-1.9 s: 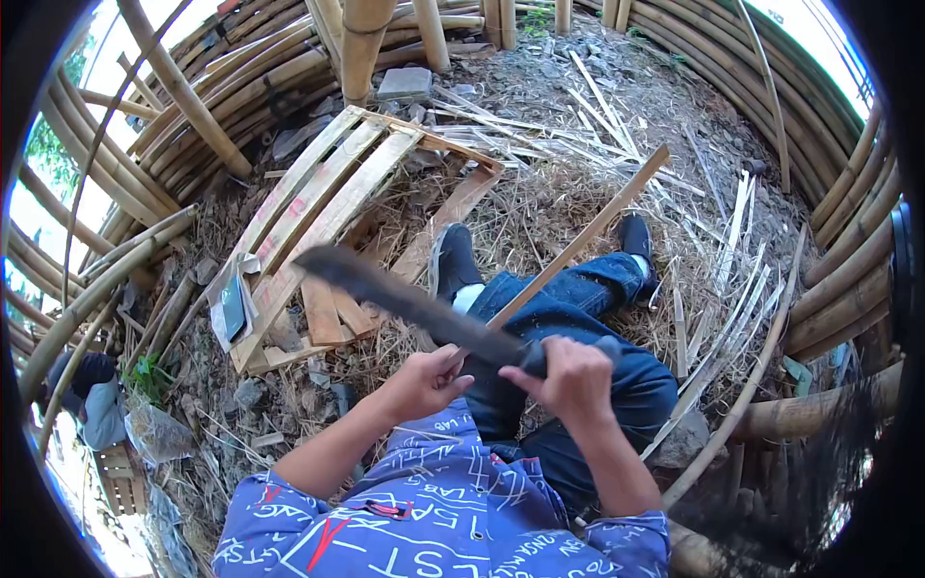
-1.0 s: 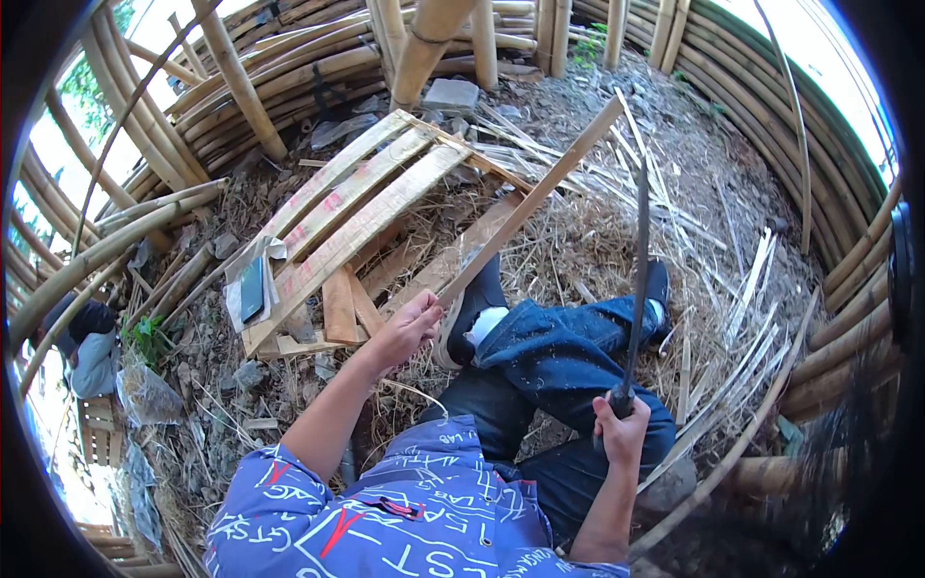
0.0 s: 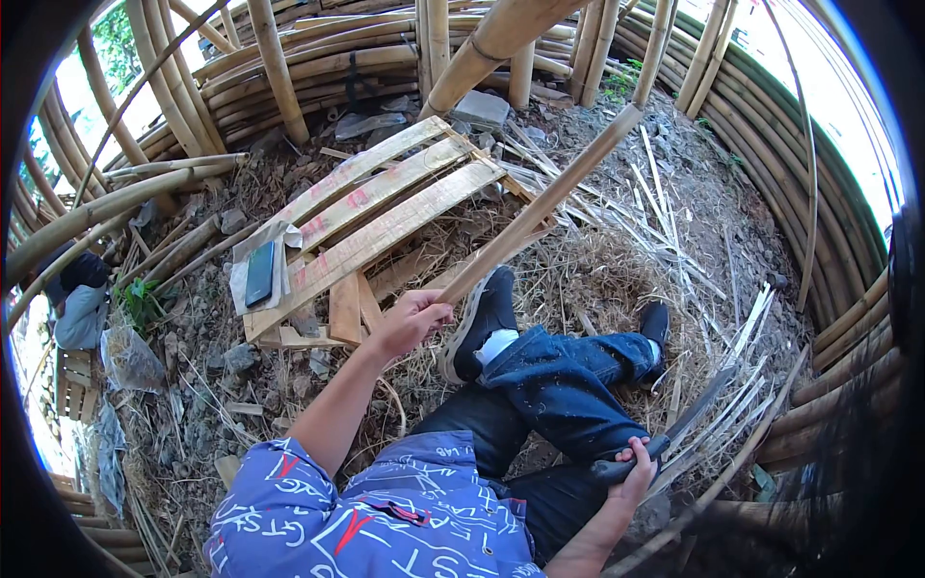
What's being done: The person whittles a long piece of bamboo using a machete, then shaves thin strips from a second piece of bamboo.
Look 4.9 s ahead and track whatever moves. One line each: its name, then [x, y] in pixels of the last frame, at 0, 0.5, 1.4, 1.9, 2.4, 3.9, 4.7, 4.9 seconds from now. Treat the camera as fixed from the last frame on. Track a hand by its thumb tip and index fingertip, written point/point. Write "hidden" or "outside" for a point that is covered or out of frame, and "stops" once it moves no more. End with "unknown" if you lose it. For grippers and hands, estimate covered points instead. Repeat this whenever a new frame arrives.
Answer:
machete with dark handle: [685, 419] [688, 417] [690, 394] [552, 290] [691, 281] [699, 292] [696, 296] [632, 324]
long bamboo strip: [465, 280] [473, 287] [515, 301] [531, 336] [534, 382] [527, 384] stops
left hand: [450, 299]/[444, 316] [477, 312]/[461, 326] [517, 331]/[492, 344] [518, 372]/[494, 390] [503, 413]/[483, 426] [491, 414]/[468, 421] [488, 410]/[467, 414] [493, 413]/[472, 419]
right hand: [636, 436]/[646, 435] [633, 435]/[641, 434] [598, 426]/[616, 424] [580, 403]/[597, 396] [690, 392]/[704, 392] [697, 403]/[707, 402] [688, 403]/[700, 402] [662, 417]/[674, 416]

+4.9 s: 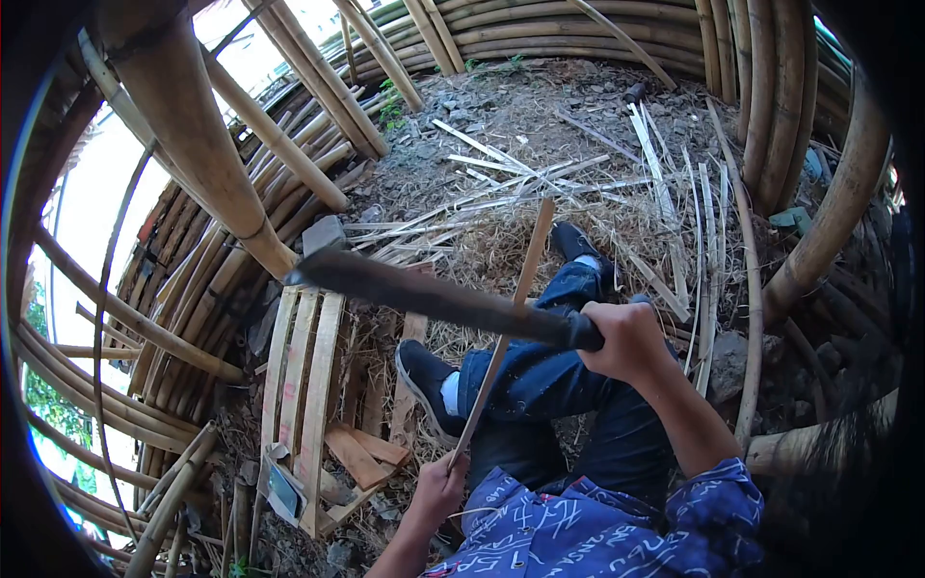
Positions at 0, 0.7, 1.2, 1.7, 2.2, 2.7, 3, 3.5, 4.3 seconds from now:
machete with dark handle: [470, 308] [475, 309] [575, 231] [613, 249] [585, 263] [611, 254] [577, 279] [435, 381] [447, 396]
long bamboo strip: [476, 413] [483, 411] [437, 401] [423, 370] [406, 370] [415, 376] [439, 378] [494, 391] [497, 392]
left hand: [464, 451]/[463, 465] [474, 462]/[474, 481] [436, 430]/[439, 453] [415, 400]/[427, 394] [409, 392]/[404, 388] [420, 391]/[423, 400] [446, 395]/[448, 413] [497, 415]/[494, 430] [491, 415]/[495, 420]
right hand: [579, 333]/[588, 322] [589, 327]/[599, 318] [622, 330]/[629, 328] [628, 345]/[640, 344] [615, 360]/[631, 357] [614, 359]/[627, 362] [592, 378]/[606, 380] [497, 437]/[518, 425] [501, 431]/[534, 417]

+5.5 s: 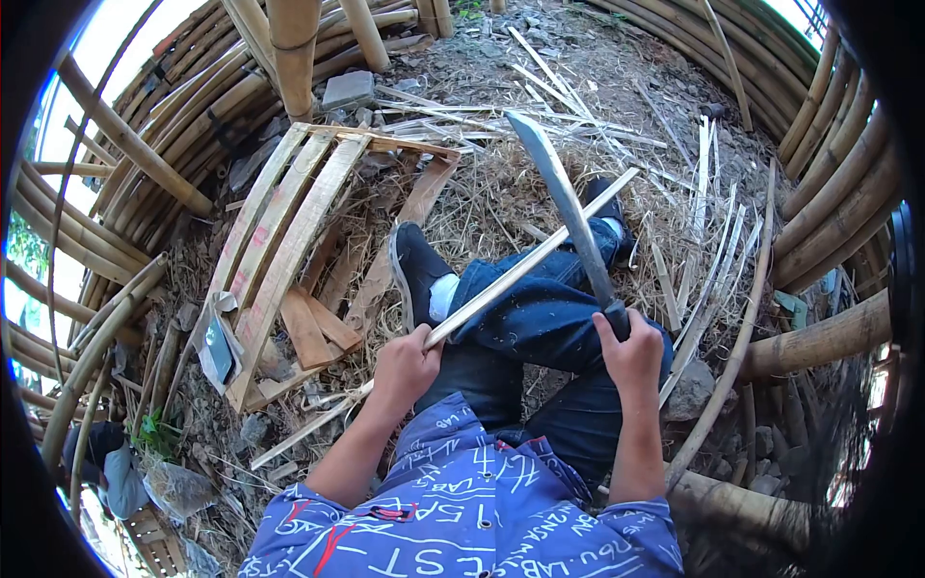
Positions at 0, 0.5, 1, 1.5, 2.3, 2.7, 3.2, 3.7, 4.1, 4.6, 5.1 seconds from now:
machete with dark handle: [575, 224] [437, 274] [445, 268] [452, 263] [455, 269] [458, 274] [679, 234] [558, 234] [426, 278] [560, 239] [586, 218]
long bamboo strip: [455, 321] [459, 312] [433, 332] [435, 333] [432, 336] [430, 336] [340, 309] [421, 313] [440, 336] [429, 338] [432, 342]
left hand: [438, 337]/[428, 342] [454, 327]/[444, 322] [457, 332]/[445, 320] [463, 332]/[446, 318] [457, 336]/[440, 324] [459, 334]/[430, 328] [350, 317]/[322, 336] [434, 313]/[409, 324] [462, 335]/[430, 342] [442, 340]/[417, 345] [449, 341]/[421, 347]
right hand: [595, 311]/[616, 321] [494, 357]/[523, 348] [509, 358]/[544, 339] [519, 357]/[554, 340] [525, 362]/[563, 340] [529, 364]/[567, 342] [669, 315]/[667, 333] [567, 361]/[577, 357] [492, 368]/[520, 346] [573, 331]/[586, 335] [587, 313]/[597, 322]

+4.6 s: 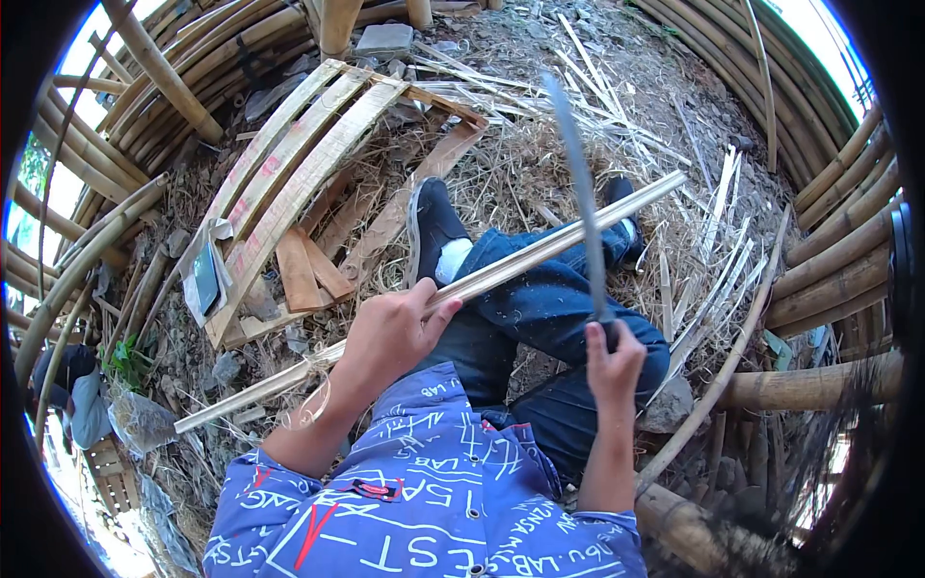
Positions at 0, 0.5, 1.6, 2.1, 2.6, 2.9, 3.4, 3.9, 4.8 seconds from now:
machete with dark handle: [590, 224] [618, 210] [672, 270] [645, 195] [503, 207] [498, 210] [661, 215] [546, 203] [481, 221]
long bamboo strip: [441, 298] [446, 302] [391, 236] [421, 233] [415, 302] [423, 314] [429, 301] [443, 290] [440, 293]
left hand: [456, 302]/[426, 303] [466, 304]/[432, 305] [391, 245]/[367, 252] [448, 237]/[422, 235] [486, 289]/[446, 283] [492, 303]/[456, 296] [484, 295]/[451, 289] [495, 289]/[467, 279] [490, 290]/[470, 275]
right hand: [585, 318]/[595, 325] [603, 304]/[608, 315] [658, 290]/[646, 313] [619, 323]/[592, 321] [521, 336]/[537, 328] [532, 337]/[554, 326] [641, 297]/[628, 317] [571, 303]/[590, 312] [534, 326]/[559, 324]

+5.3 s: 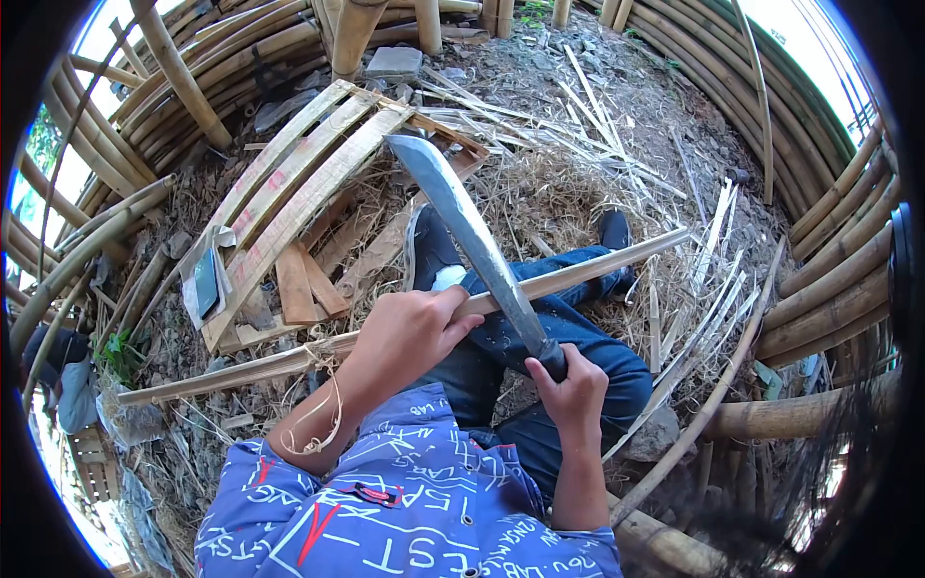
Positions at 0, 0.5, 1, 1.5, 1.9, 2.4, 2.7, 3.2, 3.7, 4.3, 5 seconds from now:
machete with dark handle: [484, 256] [614, 253] [513, 251] [494, 254] [506, 256] [499, 245] [508, 236] [552, 223] [545, 229] [605, 229] [540, 224]
long bamboo strip: [428, 321] [380, 292] [418, 306] [418, 312] [431, 314] [434, 316] [437, 312] [427, 299] [432, 308] [448, 314] [460, 299]
left hand: [477, 319]/[454, 307] [414, 287]/[396, 276] [456, 307]/[437, 293] [454, 317]/[436, 299] [464, 321]/[447, 301] [467, 318]/[451, 298] [469, 317]/[452, 297] [449, 305]/[435, 291] [457, 315]/[444, 298] [460, 323]/[453, 305] [463, 312]/[456, 293]
right hand: [526, 355]/[554, 356] [602, 326]/[605, 348] [524, 354]/[544, 358] [530, 350]/[553, 351] [546, 352]/[576, 350] [522, 344]/[550, 355] [514, 345]/[526, 350] [560, 328]/[566, 333] [557, 330]/[566, 335] [587, 332]/[594, 340] [570, 330]/[579, 336]

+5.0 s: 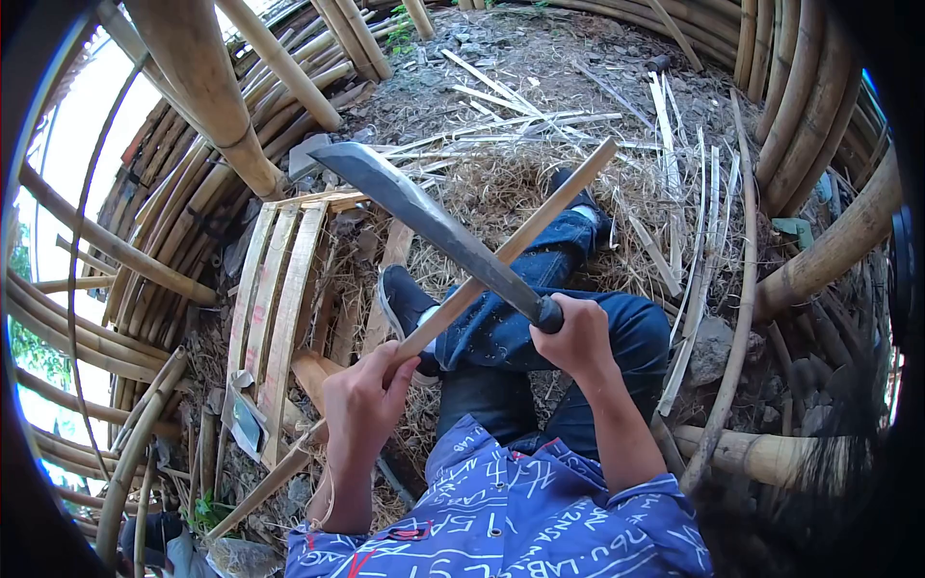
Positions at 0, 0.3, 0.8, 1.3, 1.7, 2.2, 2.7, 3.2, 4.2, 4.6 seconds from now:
machete with dark handle: [455, 241] [461, 234] [479, 222] [466, 251] [488, 221] [430, 238] [427, 263] [393, 293] [414, 287] [533, 146]
long bamboo strip: [405, 348] [392, 351] [400, 354] [411, 339] [408, 332] [383, 326] [378, 337] [394, 335] [438, 338] [424, 348]
left hand: [413, 357]/[399, 345] [402, 355]/[387, 345] [408, 361]/[397, 350] [418, 345]/[400, 335] [418, 343]/[400, 340] [394, 336]/[378, 332] [385, 345]/[372, 341] [401, 343]/[388, 334] [446, 352]/[424, 346] [427, 363]/[410, 360]
right hand: [536, 317]/[549, 317] [534, 313]/[548, 310] [544, 311]/[559, 313] [541, 332]/[554, 328] [546, 324]/[557, 322] [512, 361]/[540, 339] [523, 344]/[560, 315] [522, 336]/[535, 322] [535, 323]/[552, 316] [588, 257]/[599, 256]

